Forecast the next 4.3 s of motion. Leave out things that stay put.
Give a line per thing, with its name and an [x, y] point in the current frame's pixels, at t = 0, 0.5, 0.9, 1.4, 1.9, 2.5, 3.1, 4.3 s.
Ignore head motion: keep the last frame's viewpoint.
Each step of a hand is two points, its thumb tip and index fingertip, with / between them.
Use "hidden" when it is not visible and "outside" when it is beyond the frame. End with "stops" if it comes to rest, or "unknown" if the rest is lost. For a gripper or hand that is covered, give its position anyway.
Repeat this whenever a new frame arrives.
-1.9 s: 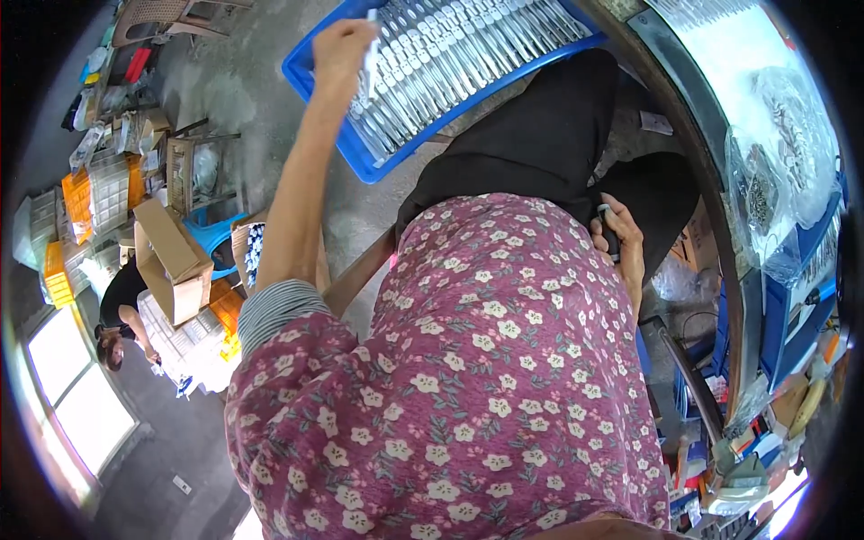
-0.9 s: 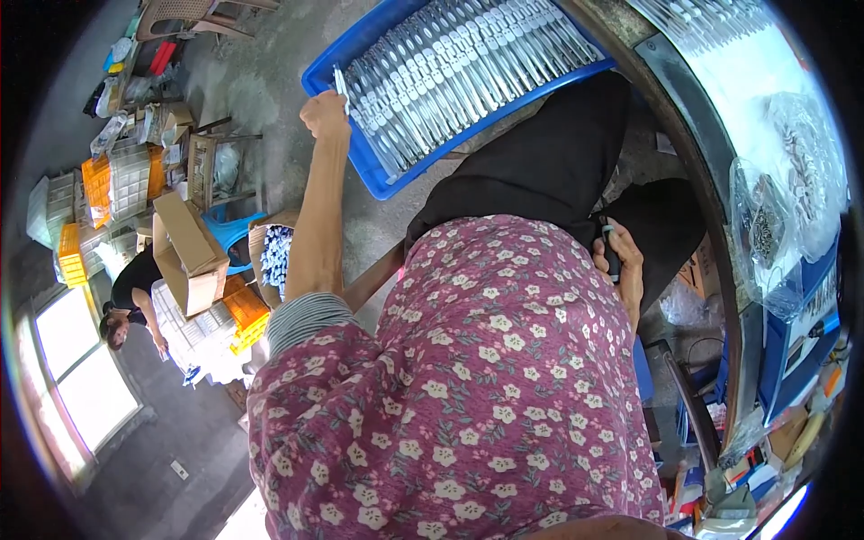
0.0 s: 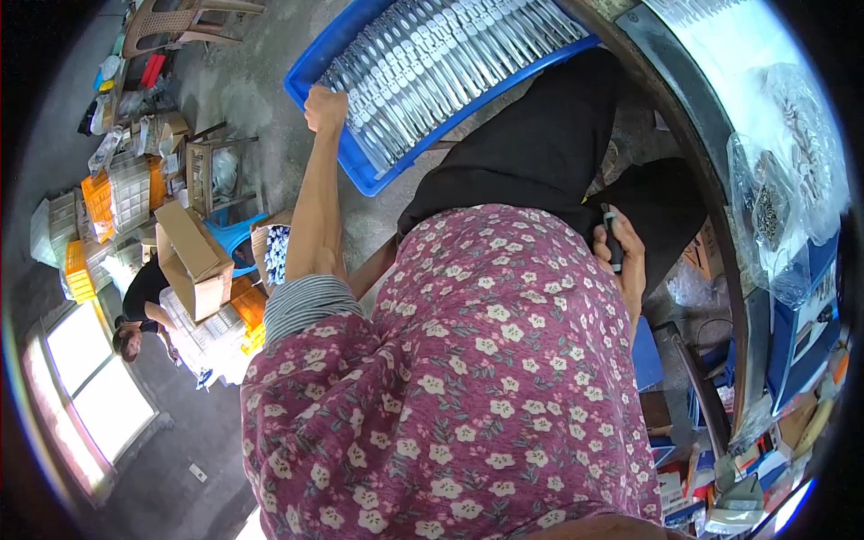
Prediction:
grey and black screwdriver: [610, 224] [635, 265] [642, 252] [641, 276] [639, 233] [637, 234] [627, 213] [599, 207]
left hand: [335, 96]/[333, 95] [336, 93]/[342, 99] [336, 87]/[338, 92] outside unknown
right hand: [621, 223]/[613, 209] [646, 259]/[634, 235] [650, 246]/[639, 227] [651, 278]/[637, 259] [647, 230]/[637, 214] [644, 228]/[635, 214] [630, 216]/[623, 206] [596, 218]/[598, 194]

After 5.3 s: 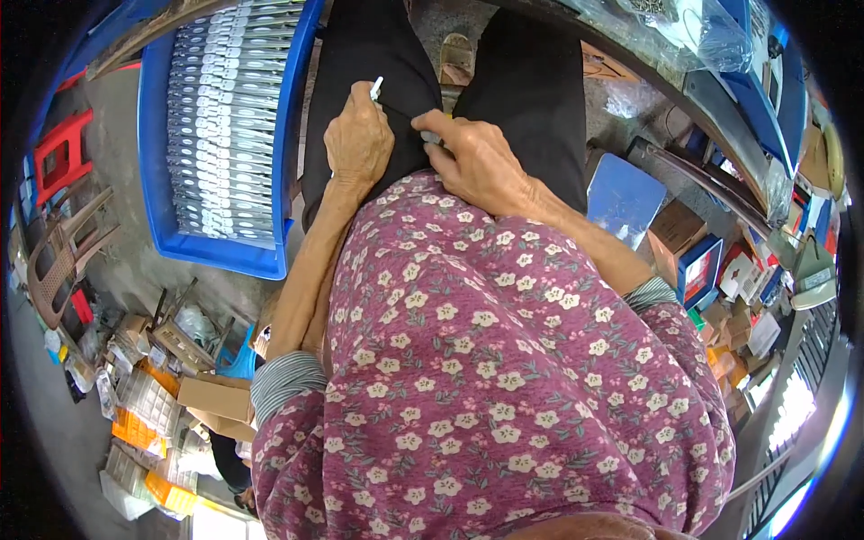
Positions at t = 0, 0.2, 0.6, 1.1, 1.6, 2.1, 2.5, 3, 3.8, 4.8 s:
grey and black screwdriver: [431, 136] [428, 132] [436, 136] [428, 126] [433, 134] [438, 134] [445, 137] [444, 133] [499, 127] [496, 122]
silver metal drafting compass: [373, 94] [372, 95] [372, 91] [362, 90] [370, 89] [393, 98] [398, 101] [396, 97] [251, 101] [240, 234]
left hand: [376, 105]/[368, 93] [374, 104]/[367, 93] [371, 101]/[366, 90] [364, 96]/[359, 86] [369, 96]/[365, 89] [388, 103]/[384, 103] [394, 107]/[390, 105] [393, 102]/[390, 98] [255, 108]/[258, 97] [225, 232]/[219, 230]
right hand: [436, 148]/[418, 117] [425, 144]/[418, 122] [432, 126]/[418, 117] [425, 139]/[415, 121] [439, 143]/[423, 113] [455, 158]/[440, 129] [452, 163]/[445, 139] [438, 141]/[431, 120] [494, 124]/[483, 106] [492, 119]/[481, 101]

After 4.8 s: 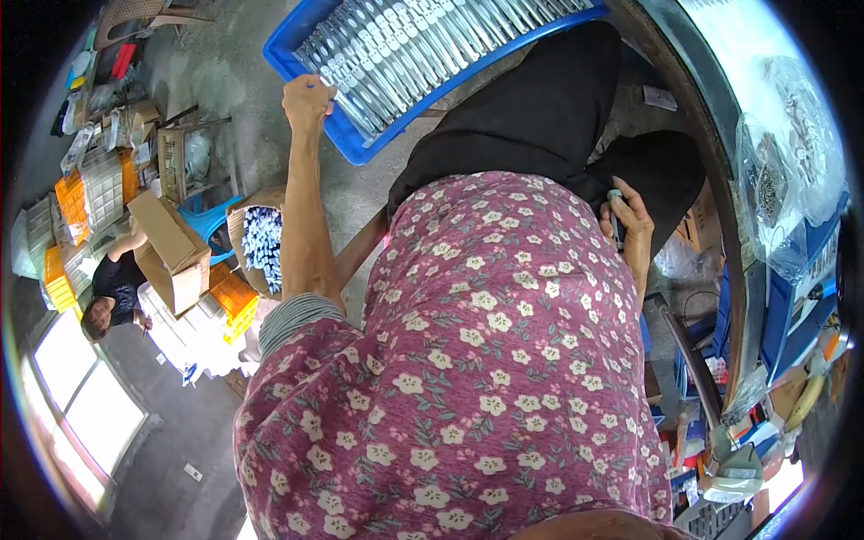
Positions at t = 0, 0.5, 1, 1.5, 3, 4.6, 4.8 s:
grey and black screwdriver: [616, 202] [614, 203] [614, 202] [614, 201] [613, 202] [623, 259] [622, 252]
right hand: [617, 198]/[616, 180] [617, 198]/[615, 180] [616, 199]/[615, 180] [616, 198]/[615, 179] [616, 198]/[616, 179] [632, 256]/[623, 230] [631, 251]/[622, 227]

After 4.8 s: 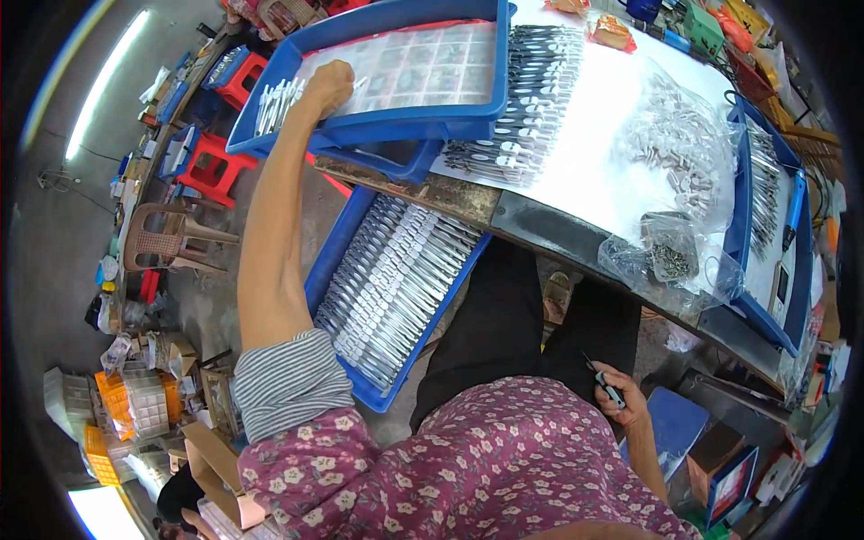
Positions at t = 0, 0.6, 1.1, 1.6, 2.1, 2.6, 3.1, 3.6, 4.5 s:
grey and black screwdriver: [603, 382] [601, 377] [574, 354] [544, 353] stops
silver metal drafting compass: [355, 88] [316, 55] [391, 214] [493, 316] [493, 317] [500, 318] [502, 317] [505, 313] [500, 311]
left hand: [344, 86]/[349, 83] [331, 49]/[324, 42] [385, 228]/[382, 201] [496, 322]/[500, 314] [494, 323]/[498, 317] [500, 324]/[499, 315] [501, 325]/[498, 316] [503, 319]/[499, 312] [501, 316]/[496, 310]
right hand: [609, 377]/[596, 364] [606, 373]/[594, 366] [575, 356]/[567, 346] [546, 364]/[537, 346] [542, 364]/[534, 345] [543, 369]/[534, 347] [535, 362]/[532, 346] [544, 350]/[532, 343] [533, 359]/[531, 342]

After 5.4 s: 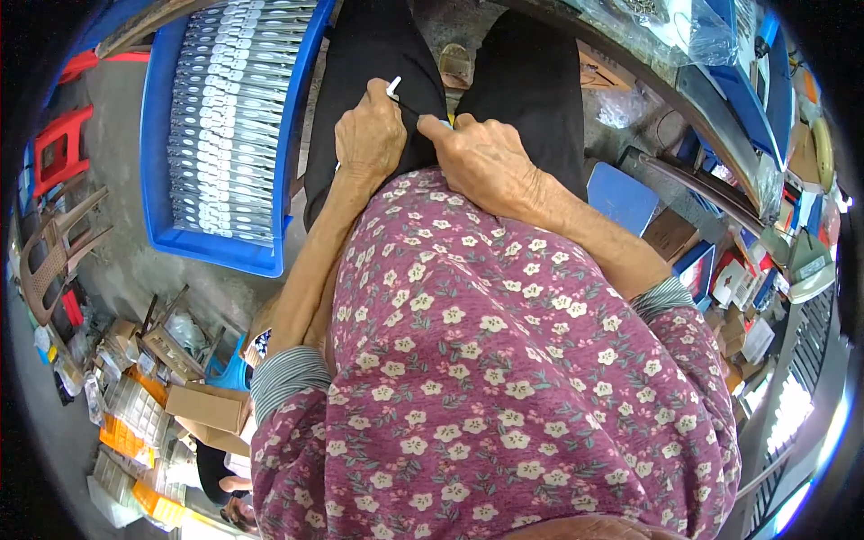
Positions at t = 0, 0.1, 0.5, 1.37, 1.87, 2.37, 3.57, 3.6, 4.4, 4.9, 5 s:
grey and black screwdriver: [441, 127] [437, 134] [442, 123] [467, 130] [494, 121] [494, 115] stops
silver metal drafting compass: [390, 92] [392, 91] [392, 85] [303, 66] [175, 197] [181, 229] [222, 232] [223, 233] [218, 232] [220, 235] hidden
left hand: [392, 101]/[381, 98] [393, 101]/[382, 96] [392, 95]/[380, 92] [306, 82]/[306, 83] [153, 199]/[156, 199] [179, 234]/[180, 227] [193, 224]/[191, 222] [193, 224]/[191, 222] [200, 238]/[199, 232] [190, 234]/[190, 225] [171, 222]/[168, 211]
right hand: [450, 150]/[441, 128] [445, 147]/[436, 124] [437, 127]/[428, 113] [467, 119]/[449, 110] [498, 108]/[476, 98] [498, 105]/[476, 95] stops

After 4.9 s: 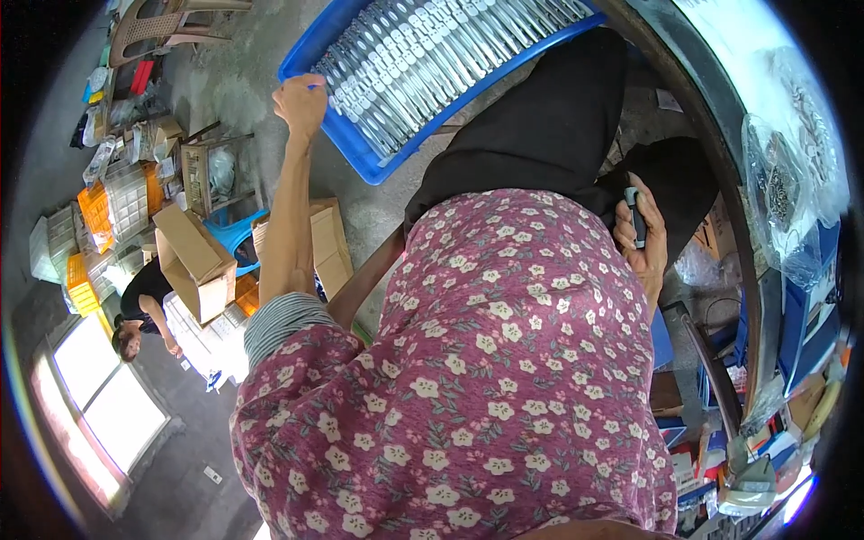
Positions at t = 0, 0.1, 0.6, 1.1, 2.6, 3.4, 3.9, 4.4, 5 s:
grey and black screwdriver: [632, 201] [634, 200] [640, 241] [641, 250] [637, 210] [606, 186] [610, 194] stops
silver metal drafting compass: hidden hidden hidden hidden hidden [560, 110] [566, 118] [561, 121] [572, 124]
left hand: [319, 88]/[326, 82] [318, 64]/[324, 54] unknown
right hand: [644, 197]/[632, 176] [644, 195]/[632, 176] [651, 239]/[639, 217] [654, 247]/[642, 226] [645, 214]/[633, 189] [601, 196]/[599, 172] [606, 202]/[603, 176] [601, 205]/[599, 181] [605, 207]/[608, 176]

